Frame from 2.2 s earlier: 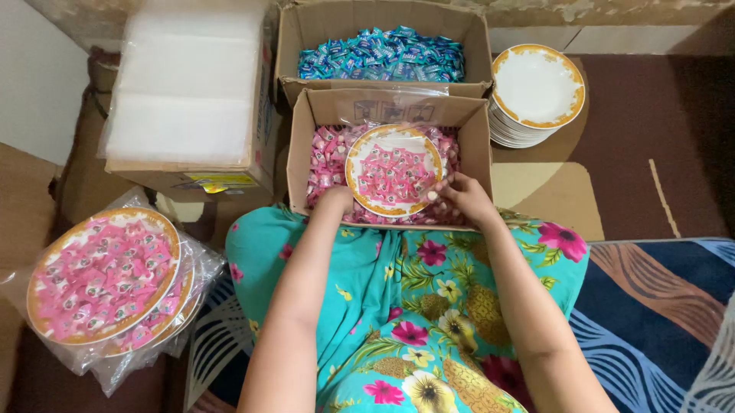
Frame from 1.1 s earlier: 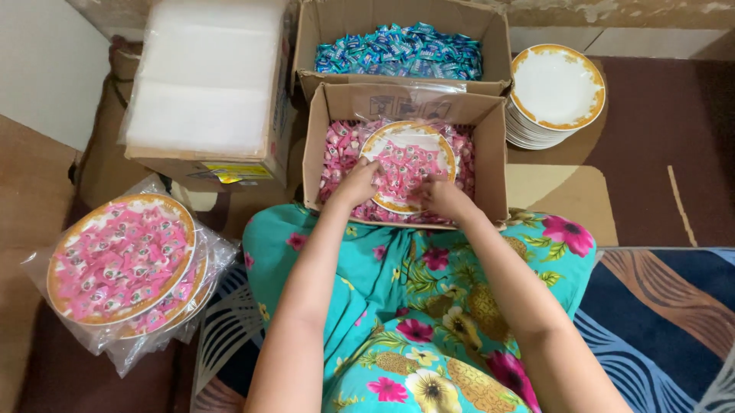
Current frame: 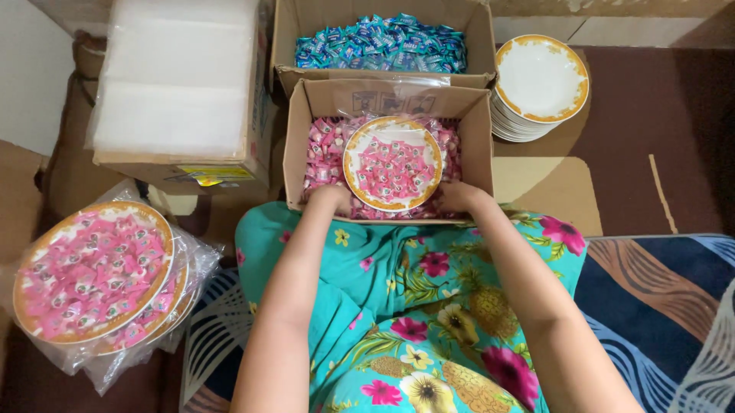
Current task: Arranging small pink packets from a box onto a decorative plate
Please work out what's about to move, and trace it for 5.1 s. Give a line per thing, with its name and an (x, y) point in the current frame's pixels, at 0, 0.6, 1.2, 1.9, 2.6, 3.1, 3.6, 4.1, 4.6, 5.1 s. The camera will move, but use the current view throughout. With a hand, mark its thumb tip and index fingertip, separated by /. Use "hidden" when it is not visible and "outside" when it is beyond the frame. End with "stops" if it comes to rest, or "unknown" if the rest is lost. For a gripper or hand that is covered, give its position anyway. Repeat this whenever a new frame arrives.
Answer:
small pink packet: hidden (432, 186) (421, 177) (404, 166) hidden hidden hidden hidden hidden hidden
left hand: (345, 220)/(342, 209) (342, 208)/(339, 201) (350, 142)/(348, 136) (353, 160)/(359, 155) (357, 170)/(367, 171) (359, 166)/(371, 158) (347, 196)/(345, 174) (346, 179)/(344, 169) (332, 156)/(334, 144) (334, 157)/(340, 151)
right hand: (441, 206)/(441, 188) (432, 194)/(438, 184) (426, 178)/(421, 171) (410, 178)/(403, 164) (402, 182)/(397, 157) (415, 173)/(412, 160) (425, 206)/(433, 197) (430, 194)/(435, 192) (429, 208)/(430, 199) (436, 186)/(437, 186)

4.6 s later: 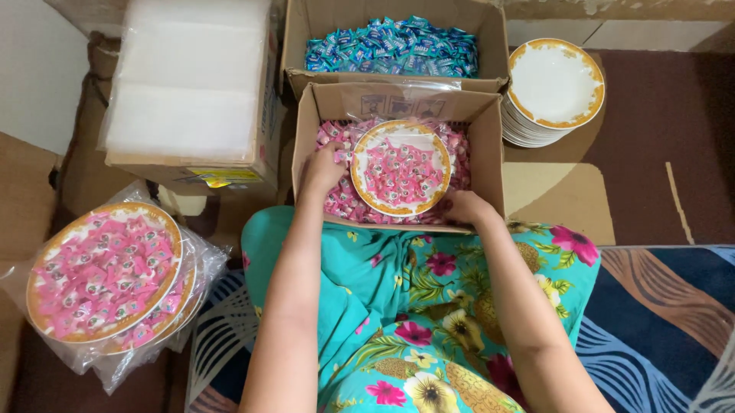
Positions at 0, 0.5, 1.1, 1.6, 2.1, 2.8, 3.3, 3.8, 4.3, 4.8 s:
small pink packet: hidden (440, 200) (428, 179) (415, 161) hidden hidden hidden hidden hidden hidden
small pink packet: hidden hidden hidden hidden hidden hidden hidden (444, 192) (433, 181) (414, 178)
left hand: (342, 163)/(344, 150) (344, 163)/(351, 157) (346, 165)/(352, 159) (348, 166)/(350, 150) (360, 173)/(366, 156) (351, 212)/(346, 176) (349, 214)/(348, 204) (336, 169)/(331, 157) (346, 168)/(350, 163) (349, 172)/(351, 164)
right hand: (439, 216)/(439, 207) (446, 193)/(448, 193) (428, 187)/(427, 177) (411, 166)/(415, 159) (439, 170)/(436, 162) (448, 203)/(454, 191) (443, 216)/(454, 207) (443, 191)/(446, 189) (437, 187)/(436, 172) (419, 188)/(419, 180)

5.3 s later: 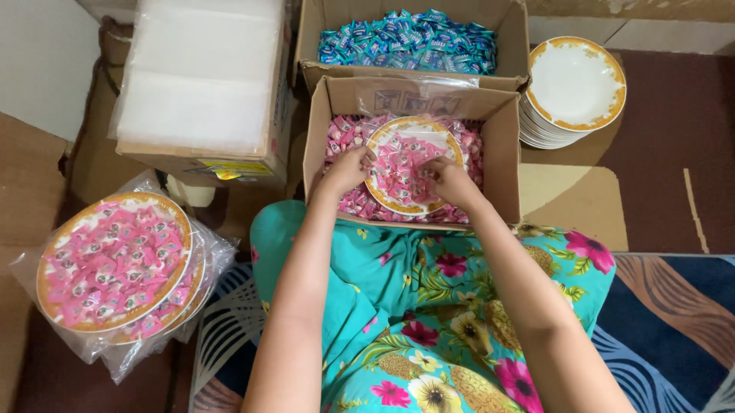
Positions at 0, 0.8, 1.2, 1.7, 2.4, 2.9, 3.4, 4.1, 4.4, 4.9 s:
left hand: (366, 173)/(375, 161) (357, 205)/(362, 195) (360, 200)/(358, 195) (359, 173)/(350, 174) (364, 172)/(368, 172) (376, 189)/(387, 188) (359, 172)/(358, 158) (353, 194)/(350, 183) (348, 183)/(346, 176) (373, 175)/(381, 167)
right hand: (427, 182)/(422, 168) (446, 188)/(438, 175) (441, 186)/(433, 175) (447, 217)/(456, 210) (451, 201)/(455, 195) (455, 189)/(456, 174) (443, 190)/(442, 176) (441, 194)/(432, 177) (462, 171)/(463, 171) (448, 218)/(454, 209)

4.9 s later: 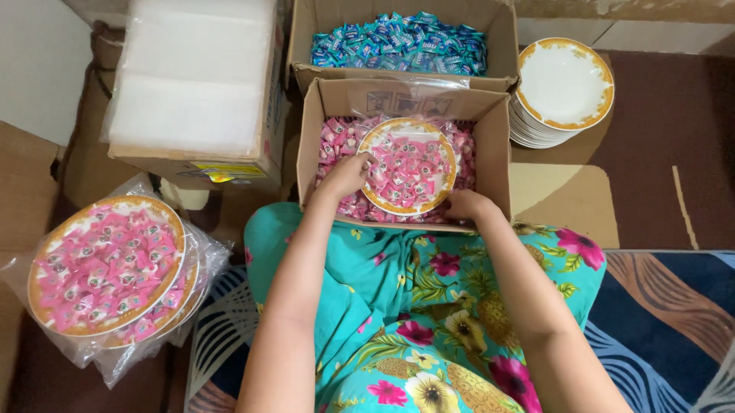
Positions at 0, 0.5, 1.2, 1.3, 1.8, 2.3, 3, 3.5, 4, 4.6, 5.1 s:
small pink packet: hidden (449, 186) (429, 176) (435, 184) hidden hidden hidden hidden hidden hidden hidden
left hand: (365, 175)/(373, 167) (366, 177)/(372, 175) (352, 196)/(349, 190) (350, 203)/(348, 199) (351, 203)/(346, 190) (358, 187)/(358, 180) (359, 172)/(363, 160) stops
right hand: (441, 217)/(447, 209) (446, 186)/(452, 184) (435, 189)/(428, 174) (443, 186)/(438, 175) (443, 218)/(449, 209) (445, 211)/(448, 210) (450, 197)/(466, 196) (447, 218)/(449, 211) (450, 192)/(451, 186) (430, 191)/(422, 173) (436, 173)/(441, 166)

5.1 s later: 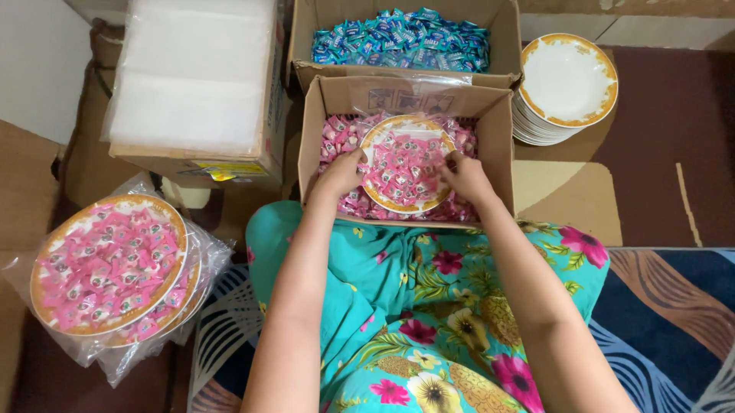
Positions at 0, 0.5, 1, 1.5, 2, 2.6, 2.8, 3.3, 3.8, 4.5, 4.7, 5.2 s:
small pink packet: (364, 168) (365, 167) (382, 167) hidden hidden hidden hidden hidden hidden hidden hidden hidden
left hand: (362, 175)/(365, 164) (362, 176)/(365, 163) (383, 182)/(387, 165) (356, 154)/(354, 146) (343, 182)/(353, 168) (349, 191)/(355, 174) (345, 184)/(351, 182) (346, 164)/(350, 162) (360, 172)/(378, 166) (354, 167)/(359, 157) (345, 188)/(346, 174) (344, 187)/(352, 176)
right hand: (437, 172)/(442, 164) (444, 179)/(444, 170) (429, 183)/(424, 171) (432, 177)/(428, 170) (421, 201)/(407, 177) (461, 178)/(464, 181) (452, 217)/(458, 212) (445, 218)/(449, 213) (448, 184)/(450, 183) (448, 190)/(447, 181) (455, 182)/(459, 175) (450, 210)/(454, 210)

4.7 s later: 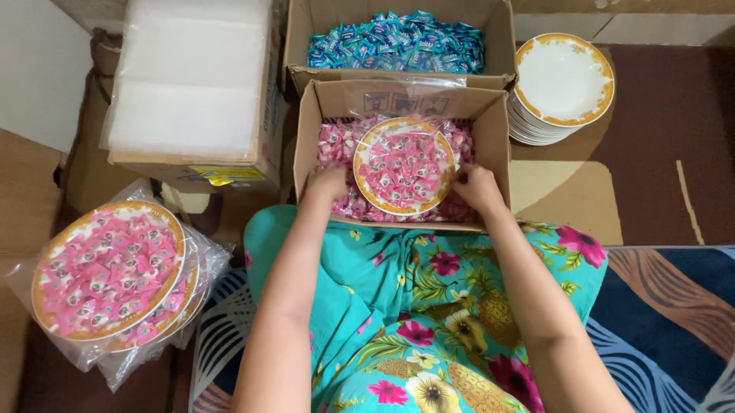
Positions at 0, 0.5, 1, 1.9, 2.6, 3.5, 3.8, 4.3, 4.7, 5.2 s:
left hand: (343, 190)/(343, 176) (341, 189)/(349, 178) (342, 170)/(340, 155) (399, 179)/(403, 171) (363, 191)/(365, 186) (353, 199)/(350, 201) (351, 184)/(351, 187) (354, 192)/(349, 189) (359, 166)/(366, 160) (375, 182)/(384, 170)
right hand: (451, 182)/(456, 175) (448, 211)/(452, 211) (442, 183)/(443, 177) (440, 196)/(440, 179) (426, 197)/(426, 189) (436, 208)/(446, 214) (447, 192)/(446, 175) (444, 196)/(439, 182) (440, 199)/(436, 182) (444, 191)/(446, 178)

